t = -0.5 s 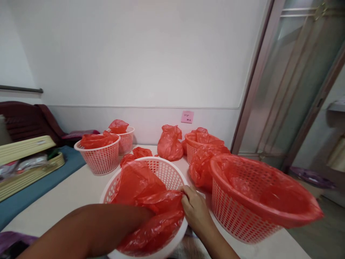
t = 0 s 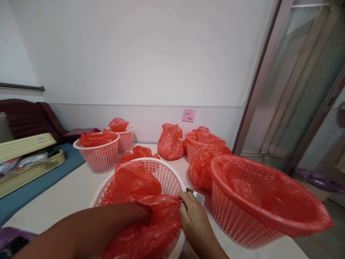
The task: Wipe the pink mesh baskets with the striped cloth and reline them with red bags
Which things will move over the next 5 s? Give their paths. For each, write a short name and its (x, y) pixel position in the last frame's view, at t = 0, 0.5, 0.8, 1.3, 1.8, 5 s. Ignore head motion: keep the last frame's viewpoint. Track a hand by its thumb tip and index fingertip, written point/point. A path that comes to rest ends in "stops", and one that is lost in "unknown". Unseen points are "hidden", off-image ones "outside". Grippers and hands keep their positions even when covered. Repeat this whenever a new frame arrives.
pale pink mesh basket: (140, 212) (143, 211) (140, 209) (138, 213) (138, 213) (148, 197)
red plastic bag: (141, 209) (141, 209) (138, 202) (142, 198) (144, 195) (154, 184)
right hand: (182, 202)/(174, 203) (183, 192)/(177, 195) (178, 187)/(177, 194) (181, 180)/(183, 184) (186, 188)/(187, 191) (181, 169)/(187, 176)

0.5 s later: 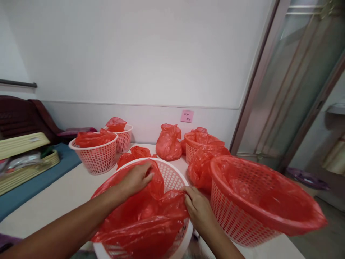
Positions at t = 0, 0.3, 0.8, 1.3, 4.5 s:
pale pink mesh basket: (144, 214) (142, 212) (140, 216) (140, 216) (150, 199)
red plastic bag: (143, 212) (139, 205) (143, 200) (145, 197) (155, 186)
left hand: (150, 171)/(153, 169) (138, 168)/(149, 155) (142, 158)/(140, 159) unknown
right hand: (186, 194)/(179, 197) (180, 189)/(179, 196) (183, 182)/(185, 186) (188, 189)/(189, 192) (183, 171)/(188, 178)

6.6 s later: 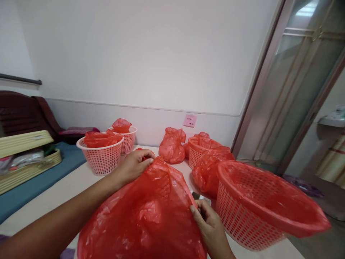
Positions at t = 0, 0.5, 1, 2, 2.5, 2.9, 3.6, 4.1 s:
pale pink mesh basket: (143, 223) (139, 220) (157, 216) (163, 208) (156, 202) (157, 205) (157, 211) (156, 213)
red plastic bag: (144, 214) (141, 215) (162, 205) (169, 189) (162, 190) (163, 196) (163, 197) (158, 198)
left hand: (154, 162)/(155, 164) (143, 173)/(140, 174) unknown
right hand: (191, 205)/(192, 214) (189, 206)/(188, 213) (195, 192)/(196, 202) (192, 183)/(194, 186) (190, 188)/(194, 197) (192, 195)/(197, 206) (192, 196)/(196, 206) (192, 197)/(194, 205)

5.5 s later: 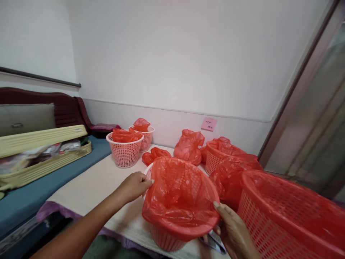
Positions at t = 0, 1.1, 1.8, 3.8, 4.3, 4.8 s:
red plastic bag: (180, 196) (180, 196) (178, 194) (176, 192) (174, 193) (175, 189)
left hand: (152, 180)/(145, 191) (153, 179)/(143, 189) (140, 180)/(137, 180) (147, 206)/(148, 200) (140, 196)/(143, 195) (144, 192)/(146, 190)

